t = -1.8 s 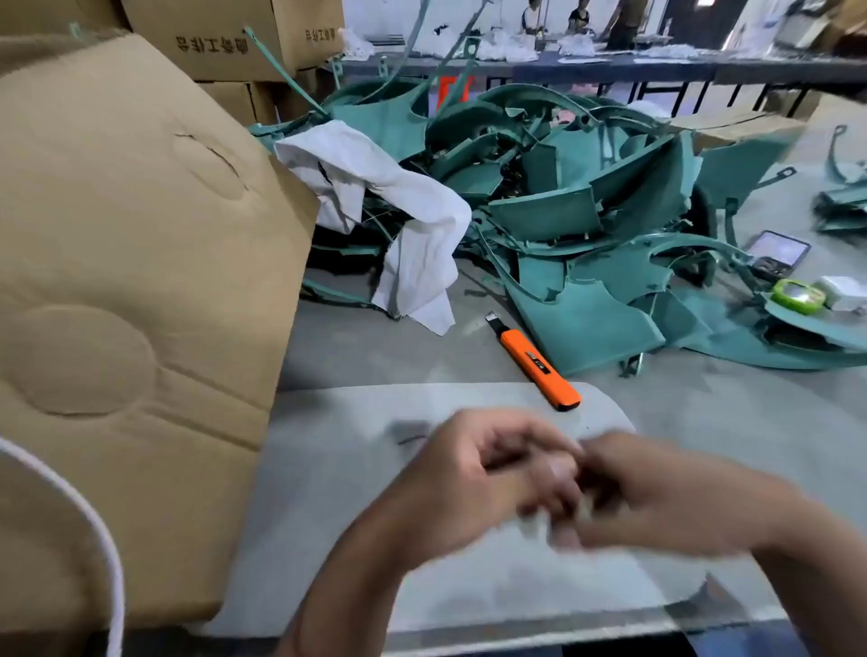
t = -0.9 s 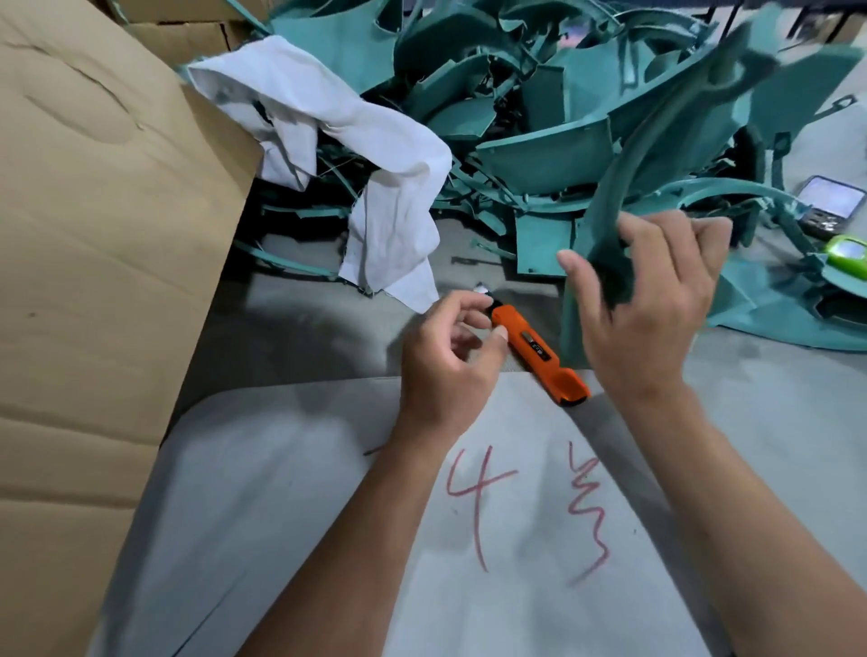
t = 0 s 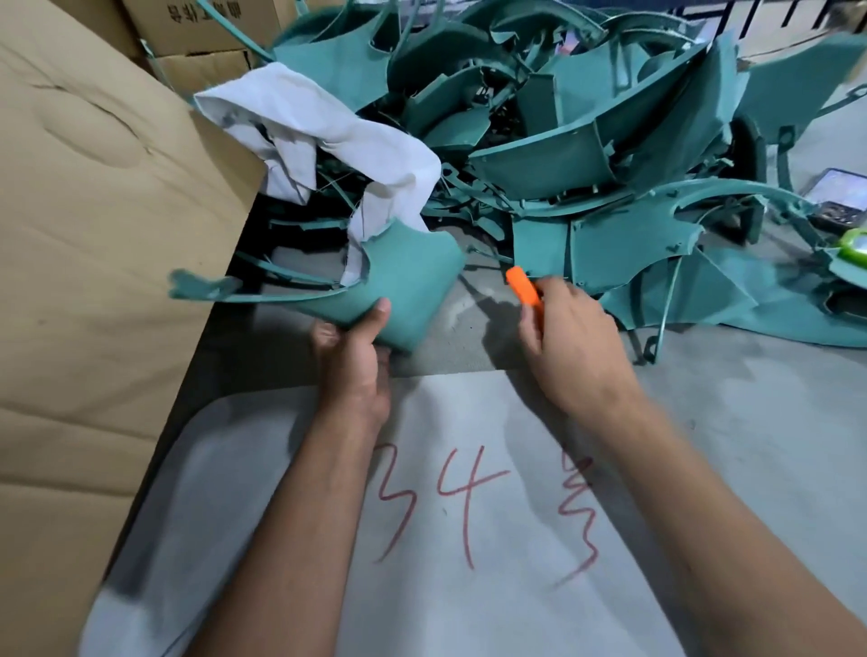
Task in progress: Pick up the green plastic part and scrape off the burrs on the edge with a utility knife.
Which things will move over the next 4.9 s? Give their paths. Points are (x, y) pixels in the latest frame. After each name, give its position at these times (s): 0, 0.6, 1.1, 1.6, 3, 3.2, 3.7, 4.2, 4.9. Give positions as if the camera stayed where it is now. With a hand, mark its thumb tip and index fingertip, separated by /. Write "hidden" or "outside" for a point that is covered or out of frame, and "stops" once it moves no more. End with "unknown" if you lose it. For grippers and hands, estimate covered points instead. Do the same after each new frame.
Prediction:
green plastic part: (400, 282) (413, 285) (406, 292) (384, 296) (386, 292) (377, 285) (391, 292) (400, 287) (435, 295)
orange utility knife: (531, 298) (495, 286) (522, 288) (523, 290) (538, 276) (492, 298) (484, 297) (487, 285) (473, 295)
left hand: (391, 308)/(368, 283) (410, 309)/(395, 292) (391, 323)/(370, 312) (370, 314)/(348, 315) (375, 312)/(360, 309) (368, 306)/(363, 295) (394, 316)/(382, 309) (360, 279)/(357, 269) (441, 307)/(448, 300)
right hand: (527, 298)/(533, 301) (490, 300)/(489, 303) (522, 291)/(530, 322) (521, 297)/(522, 320) (535, 285)/(536, 314) (491, 303)/(491, 315) (484, 303)/(489, 315) (488, 294)/(488, 297) (471, 306)/(483, 322)

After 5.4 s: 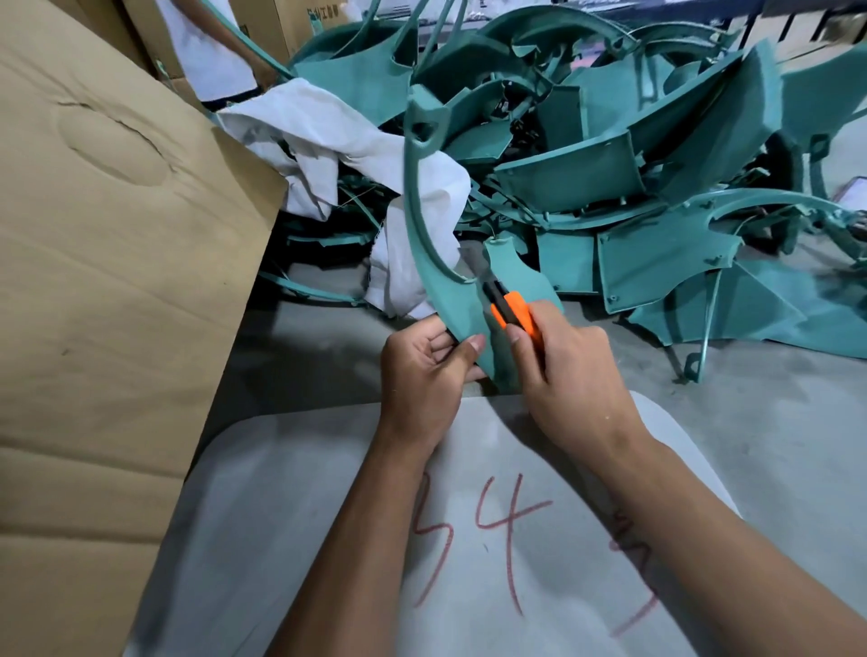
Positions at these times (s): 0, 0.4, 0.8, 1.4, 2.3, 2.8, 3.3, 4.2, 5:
green plastic part: (471, 314) (479, 322) (483, 330) (487, 333) (471, 367) (466, 433) (468, 442) (469, 438) (436, 320)
orange utility knife: (515, 314) (522, 316) (539, 306) (543, 306) (575, 304) (551, 330) (620, 281) (622, 281) (642, 269)
left hand: (475, 340)/(484, 319) (476, 346)/(488, 326) (456, 333)/(460, 320) (456, 335)/(464, 321) (422, 335)/(441, 327) (451, 367)/(458, 336) (453, 378)/(455, 350) (452, 376)/(455, 351) (435, 331)/(461, 334)
right hand: (511, 327)/(521, 333) (519, 325)/(534, 333) (536, 313)/(547, 321) (542, 315)/(554, 327) (568, 304)/(579, 331) (545, 335)/(541, 337) (623, 281)/(632, 288) (622, 284)/(629, 291) (616, 265)/(625, 302)

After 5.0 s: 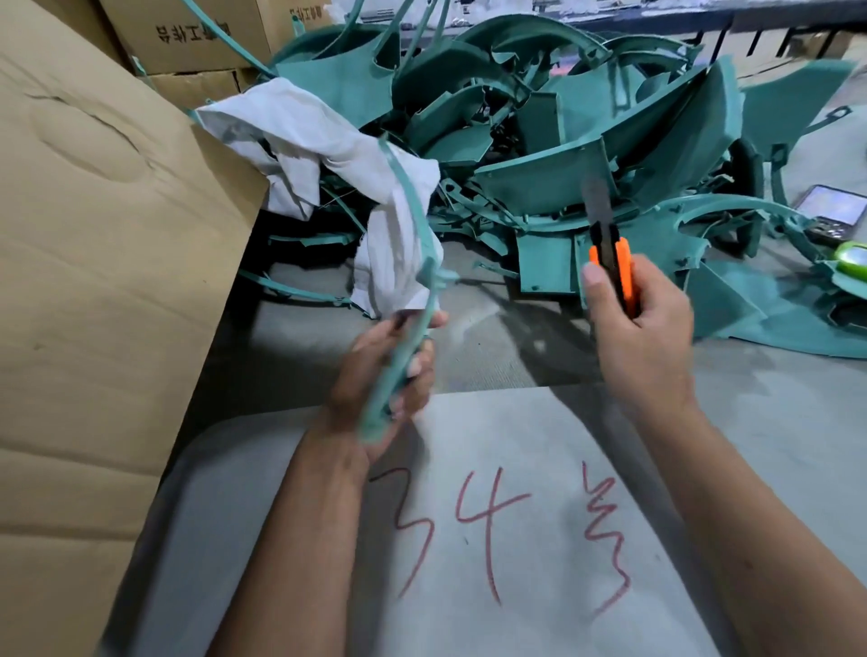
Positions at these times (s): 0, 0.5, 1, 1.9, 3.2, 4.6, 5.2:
green plastic part: (417, 318) (500, 339) (424, 287) (454, 346) (423, 322) (394, 247) (408, 254)
orange utility knife: (615, 268) (654, 289) (563, 316) (602, 275) (537, 334) (500, 365) (581, 296)
left hand: (416, 328)/(441, 331) (390, 292)/(470, 310) (382, 300)/(385, 307) (416, 341)/(421, 337) (389, 323)/(393, 325) (399, 310)/(381, 295) (394, 318)/(386, 289)
right hand: (590, 264)/(599, 300) (594, 266)/(607, 279) (560, 294)/(564, 346) (609, 257)/(616, 328) (520, 322)/(543, 367) (477, 371)/(503, 379) (559, 287)/(588, 337)

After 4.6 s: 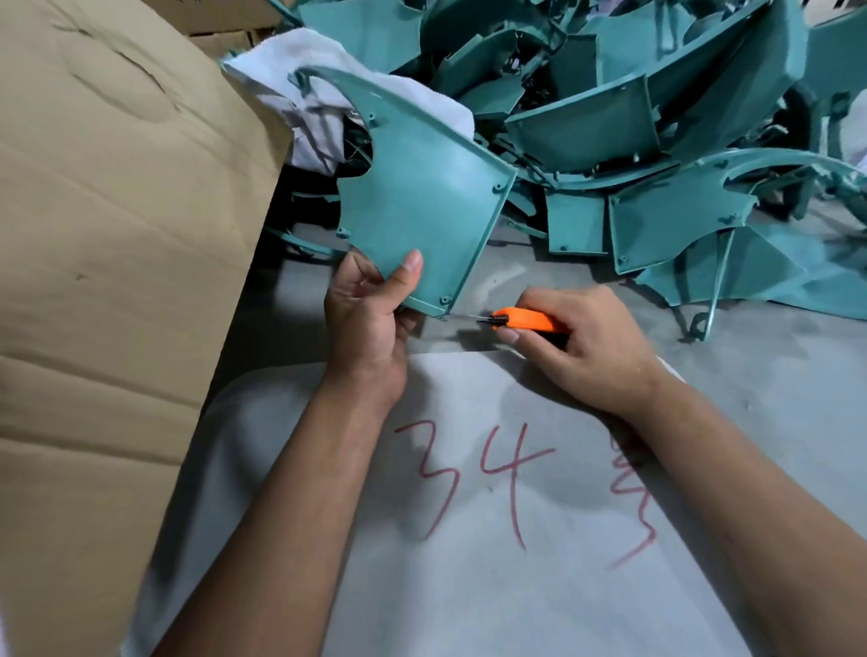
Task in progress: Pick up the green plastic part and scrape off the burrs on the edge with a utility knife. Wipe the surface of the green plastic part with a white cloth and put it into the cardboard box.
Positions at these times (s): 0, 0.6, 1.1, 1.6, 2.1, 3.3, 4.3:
green plastic part: (423, 196) (438, 203) (443, 209) (340, 226) (331, 260) (343, 265) (474, 257)
orange utility knife: (528, 321) (609, 249) (603, 242) (679, 328) stops
white cloth: (318, 102) (318, 102) (318, 102) (318, 102) (470, 71) (560, 252) (546, 254)
left hand: (427, 263)/(408, 248) (422, 268)/(415, 239) (420, 278)/(398, 266) (343, 279)/(329, 227) (339, 297)/(338, 256) (340, 307)/(338, 261) (464, 277)/(437, 270)
right hand: (504, 326)/(530, 336) (592, 243)/(619, 295) (585, 242)/(608, 292) (495, 259)/(495, 164) (571, 84)/(581, 72) (560, 163)/(528, 206) (536, 238)/(504, 261)

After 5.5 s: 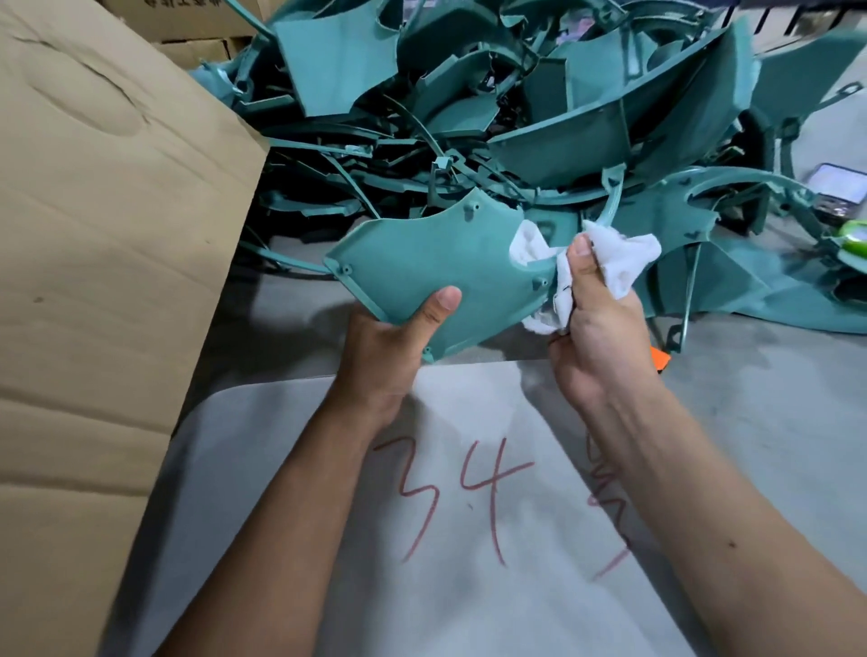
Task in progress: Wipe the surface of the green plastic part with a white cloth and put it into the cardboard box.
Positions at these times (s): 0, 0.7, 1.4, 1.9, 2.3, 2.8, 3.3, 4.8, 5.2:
green plastic part: (447, 268) (453, 283) (450, 289) (432, 284) (383, 266) (481, 328) (491, 282) (496, 260) (522, 202)
white cloth: (596, 268) (577, 243) (585, 258) (607, 239) (592, 261) (559, 277) (591, 268) (594, 276) (595, 286)
left hand: (451, 293)/(438, 268) (444, 291)/(454, 301) (427, 293)/(426, 318) (411, 287)/(412, 312) (369, 285)/(379, 291) (464, 308)/(463, 315) (490, 302)/(508, 329) (433, 288)/(426, 315) (489, 303)/(468, 305)
right hand: (568, 243)/(554, 240) (546, 238)/(510, 243) (518, 286)/(541, 254) (594, 237)/(581, 212) (566, 253)/(571, 251) (524, 283)/(485, 279) (546, 250)/(538, 266) (546, 268)/(548, 271) (551, 259)/(528, 257)

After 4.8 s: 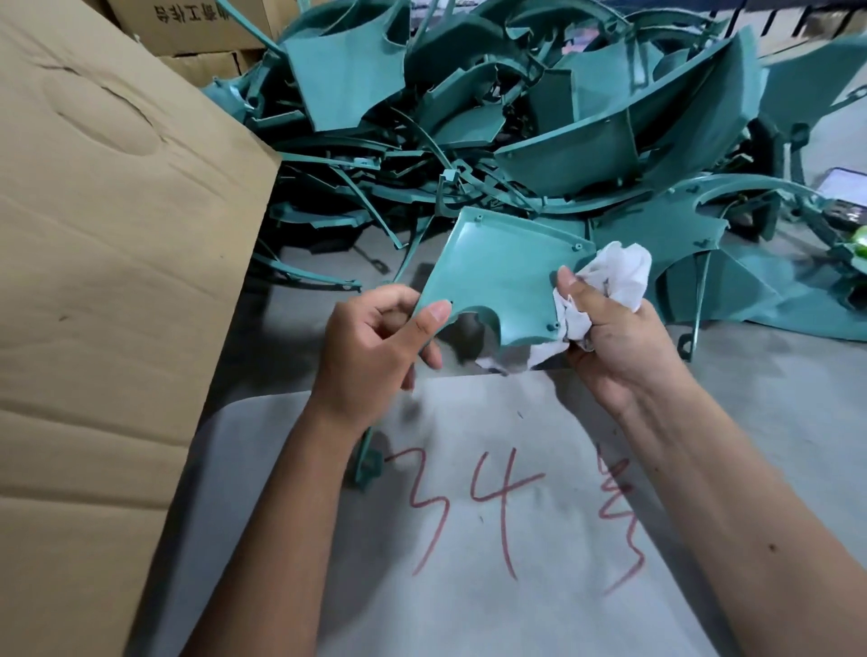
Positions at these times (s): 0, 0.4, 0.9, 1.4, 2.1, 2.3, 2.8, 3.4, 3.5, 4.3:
green plastic part: (504, 271) (529, 214) (481, 250) (512, 320) (498, 305) (466, 276) (469, 280) (459, 287) (478, 311) (496, 339)
white cloth: (603, 287) (604, 298) (588, 292) (583, 249) (596, 272) (561, 296) (566, 315) (550, 293) (561, 298) (584, 281)
left hand: (442, 300)/(435, 327) (497, 315)/(476, 316) (485, 312)/(486, 333) (495, 366)/(498, 360) (486, 320)/(479, 296) (458, 300)/(446, 289) (456, 302)/(444, 295) (429, 303)/(431, 312) (432, 314)/(443, 323) (460, 327)/(453, 308)
right hand: (554, 278)/(556, 281) (559, 270)/(536, 267) (529, 283)/(537, 288) (620, 233)/(554, 242) (547, 282)/(558, 319) (530, 298)/(525, 350) (515, 349)/(520, 327) (588, 237)/(523, 267) (573, 252)/(496, 277) (535, 285)/(541, 290)

